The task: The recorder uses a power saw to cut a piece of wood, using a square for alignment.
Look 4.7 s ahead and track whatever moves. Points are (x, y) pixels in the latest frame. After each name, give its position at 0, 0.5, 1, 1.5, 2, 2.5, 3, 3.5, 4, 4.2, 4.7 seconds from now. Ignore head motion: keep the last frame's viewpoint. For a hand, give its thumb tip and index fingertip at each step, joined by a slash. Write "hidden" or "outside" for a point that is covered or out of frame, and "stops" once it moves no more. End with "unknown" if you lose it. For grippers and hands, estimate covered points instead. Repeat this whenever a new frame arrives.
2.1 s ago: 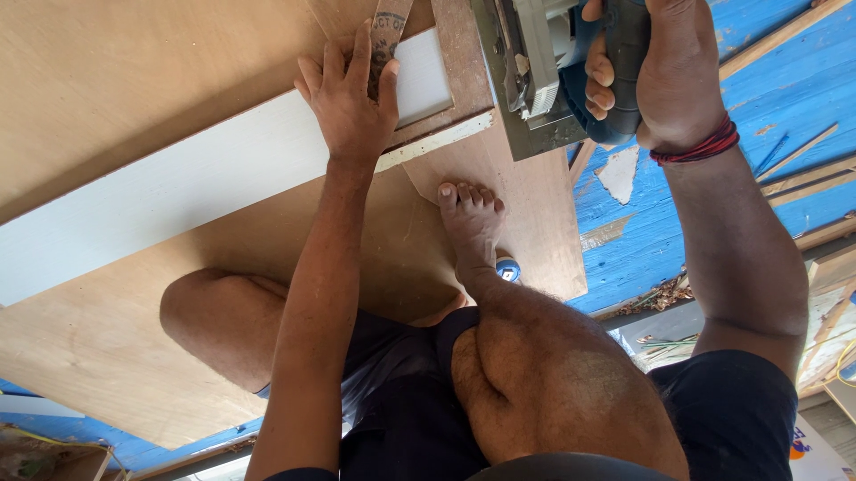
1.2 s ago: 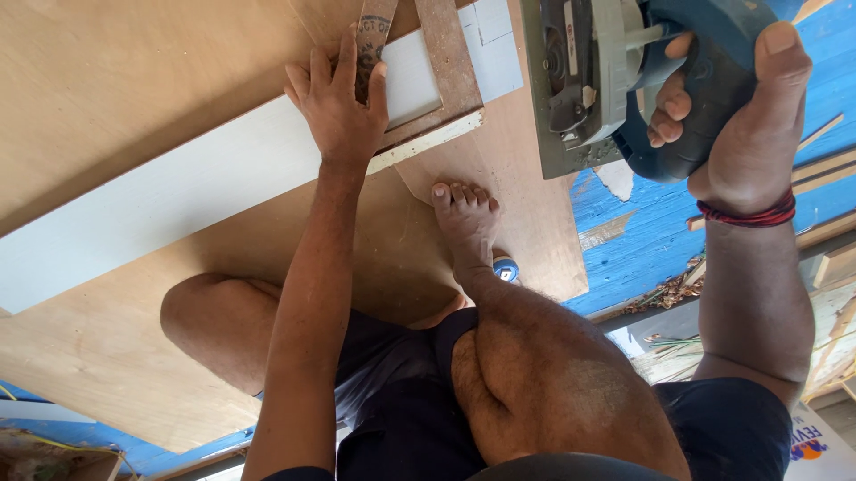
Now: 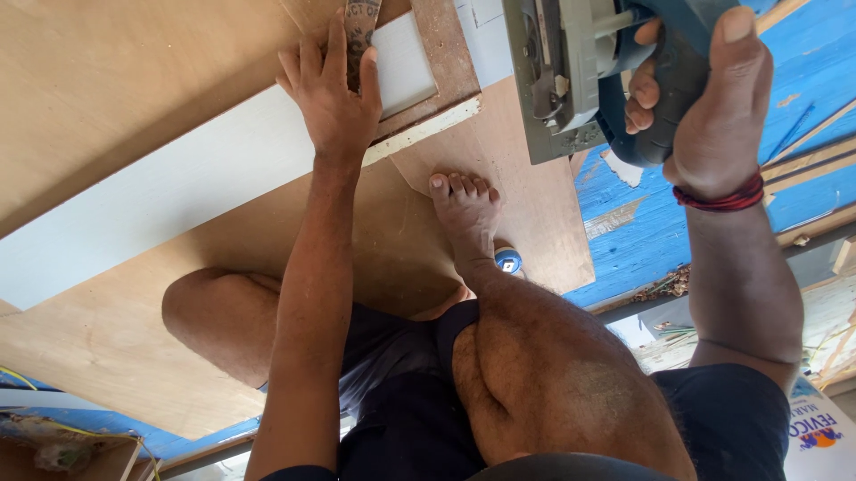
blue circular saw: (602, 53) (557, 48) (548, 47) (547, 45) (626, 43) (579, 56) (558, 51) (553, 48) stops
right hand: (754, 49)/(656, 70) (672, 19)/(603, 19) (662, 8)/(603, 35) (666, 11)/(601, 40) (784, 25)/(690, 56) (702, 29)/(632, 55) (672, 15)/(611, 50) (669, 19)/(607, 47) (665, 9)/(609, 46) (662, 14)/(608, 44) (662, 16)/(603, 38)

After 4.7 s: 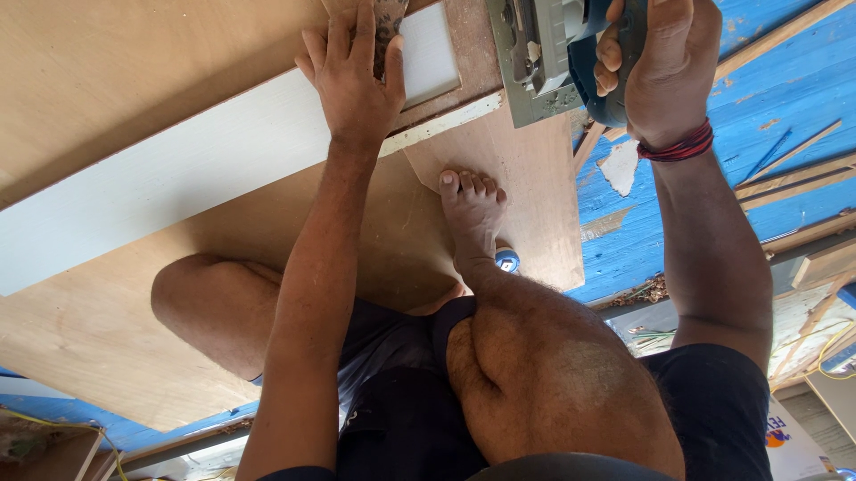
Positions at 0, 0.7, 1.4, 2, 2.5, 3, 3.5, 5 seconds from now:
blue circular saw: (571, 40) (571, 37) (656, 21) (651, 24) (657, 40) (669, 83) (649, 87) (682, 65)
wooden triangular square: (432, 51) (426, 50) (424, 48) (434, 23) (450, 1) outside outside (466, 145)
long white laminated board: (251, 142) (251, 142) (251, 142) (251, 142) (251, 142) (251, 142) (251, 142) (293, 86)
left hand: (398, 41)/(368, 3) (395, 41)/outside (392, 43)/(360, 1) (384, 33)/outside (382, 26)/outside (380, 21)/outside (382, 8)/outside (391, 49)/outside
right hand: (682, 17)/(618, 39) (680, 6)/(617, 24) outside/(789, 36) outside/(768, 3) (762, 62)/(734, 55) (694, 135)/(685, 119) (641, 146)/(636, 141) (597, 141)/(602, 136)

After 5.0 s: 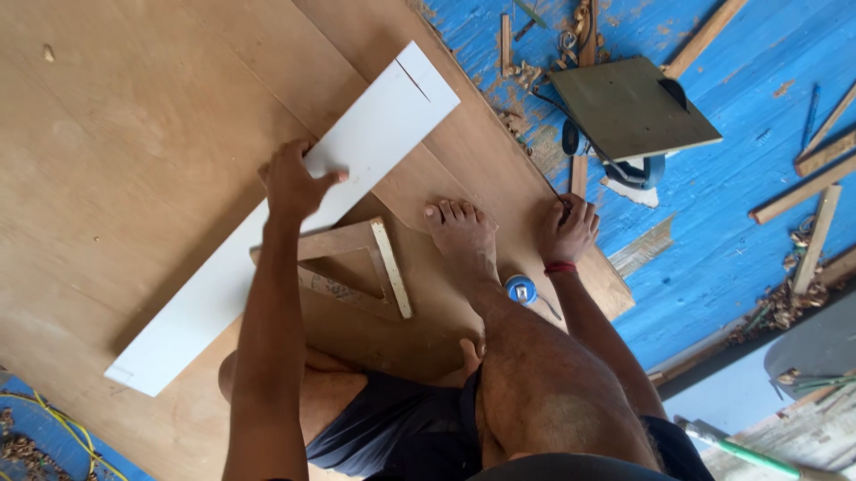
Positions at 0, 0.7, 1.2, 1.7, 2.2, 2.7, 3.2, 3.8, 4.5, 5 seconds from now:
wooden triangular square: (350, 265) (350, 265) (350, 265) (346, 281) (353, 280) (353, 280) (353, 280) (350, 312) (341, 189) (347, 152)
long white laminated board: (284, 220) (285, 247) (286, 215) (286, 215) (287, 205) (281, 212) (261, 229) stops
left hand: (348, 178)/(308, 145) (358, 184)/(338, 178) (346, 201)/(330, 184) (413, 276)/(370, 256) (322, 192)/(275, 161) (321, 204)/(279, 178) (395, 282)/(357, 276) (378, 318)/(355, 301) (411, 230)/(381, 202) (396, 202)/(378, 171)
right hand: (560, 204)/(564, 198) (561, 202)/(565, 196) (561, 204)/(564, 198) (562, 202)/(563, 197) (610, 194)/(604, 187) (654, 197)/(612, 186) (647, 179)/(604, 173) (654, 181)/(604, 176) (641, 173)/(609, 172) (641, 174)/(609, 168)

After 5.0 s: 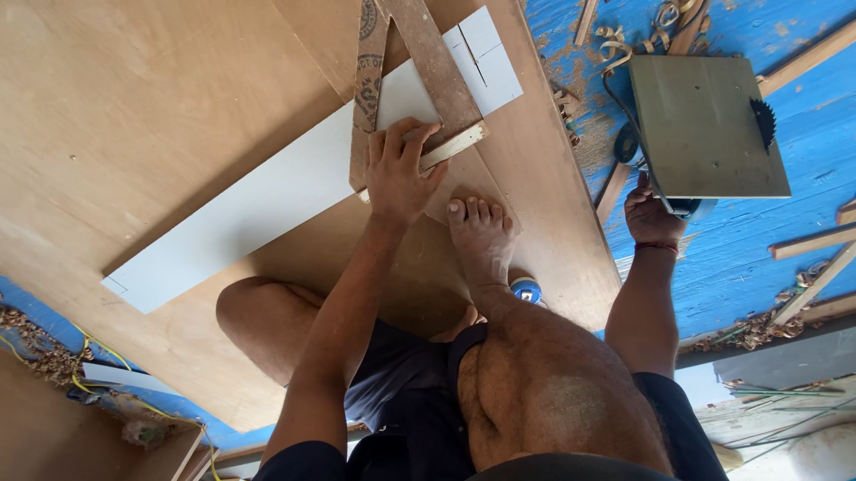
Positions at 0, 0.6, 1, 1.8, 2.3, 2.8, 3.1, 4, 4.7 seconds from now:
blue circular saw: (701, 134) (698, 136) (708, 127) (554, 98) (481, 103) (468, 104) (462, 103) (455, 93) (455, 78)
wooden triangular square: (407, 96) (410, 97) (411, 96) (399, 104) stops
left hand: (444, 161)/(435, 125) (447, 162)/(439, 125) (450, 169)/(440, 126) (384, 94)/(350, 72) (385, 93)/(352, 69) stops
right hand: (695, 179)/(662, 166) (693, 185)/(676, 172) (719, 188)/(697, 171) (714, 75)/(635, 116) (582, 63)/(549, 92) (566, 51)/(542, 92) (558, 50)/(540, 92) (538, 46)/(533, 79) (542, 24)/(535, 48)

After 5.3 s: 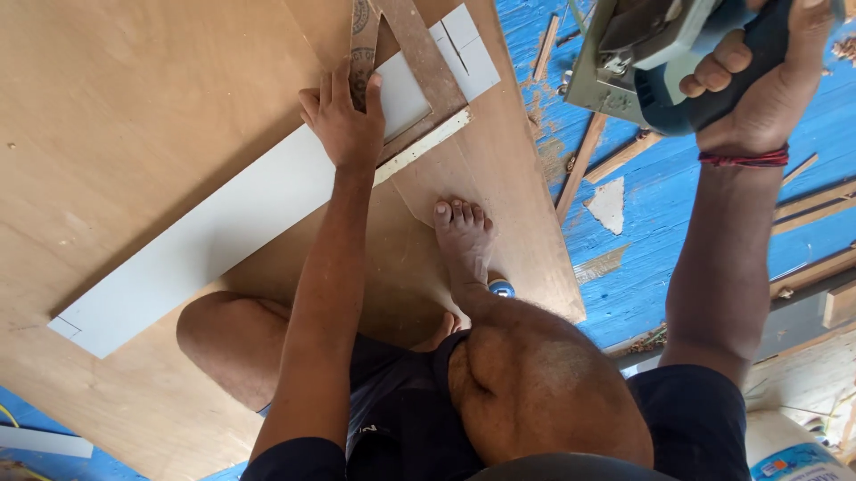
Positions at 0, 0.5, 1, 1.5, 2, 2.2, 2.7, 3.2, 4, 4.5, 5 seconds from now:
blue circular saw: (662, 47) (672, 90) (674, 130) (657, 103) stops
wooden triangular square: (401, 83) (419, 66) (386, 113) (394, 232) (411, 226) stops
long white laminated board: (277, 190) (277, 190) (277, 190) (277, 190) (309, 136) (304, 136) (301, 192) (302, 186) (192, 98) outside (426, 5)
left hand: (379, 78)/(348, 60) (386, 71)/(355, 52) (345, 135)/(315, 116) (375, 249)/(346, 257) (308, 159)/(258, 106) (304, 169)/(264, 122) (303, 197)/(311, 171) (294, 214)/(316, 169) (211, 106)/(219, 62) unknown
right hand: (811, 36)/(746, 57) (719, 135)/(701, 127) (652, 187)/(648, 184) (641, 197)/(612, 195) (589, 180)/(578, 178) (585, 181)/(576, 179) (586, 179)/(576, 178) (583, 181)/(572, 179) (580, 181)/(573, 178) (495, 132)/(499, 115) (492, 118)/(495, 106)

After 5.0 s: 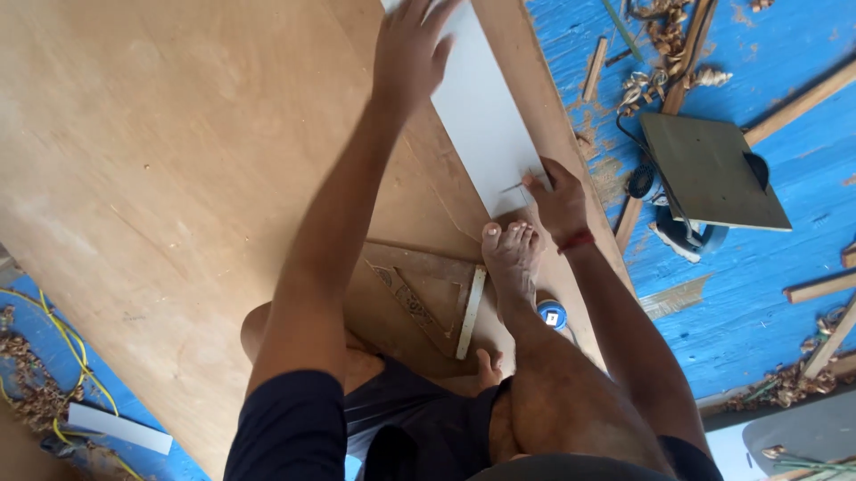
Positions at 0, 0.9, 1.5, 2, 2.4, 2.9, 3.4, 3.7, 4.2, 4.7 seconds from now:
blue circular saw: (706, 178) (706, 178) (706, 178) (706, 178) (706, 178) (706, 178) (706, 178) (706, 178) (706, 178) (682, 172)
wooden triangular square: (428, 291) (409, 318) (423, 161) (426, 156) (429, 153) (433, 142) (425, 145) stops
long white laminated board: (461, 73) (461, 98) stops
left hand: (435, 61)/(440, 24) (433, 300)/(427, 271) (446, 170)/(459, 162) (399, 142)/(378, 113) (402, 137)/(380, 107) (426, 155)/(399, 114) (457, 203)/(432, 143) (459, 201)/(435, 141) (465, 191)/(438, 133) (461, 198)/(438, 135)
right hand: (523, 176)/(527, 163) (517, 169)/(522, 150) (473, 205)/(469, 205) (476, 190)/(481, 193) (478, 184)/(480, 182) (476, 180)/(478, 181) (485, 184)/(487, 178) (567, 203)/(564, 195) (707, 264)/(665, 247) (690, 223)/(674, 209)

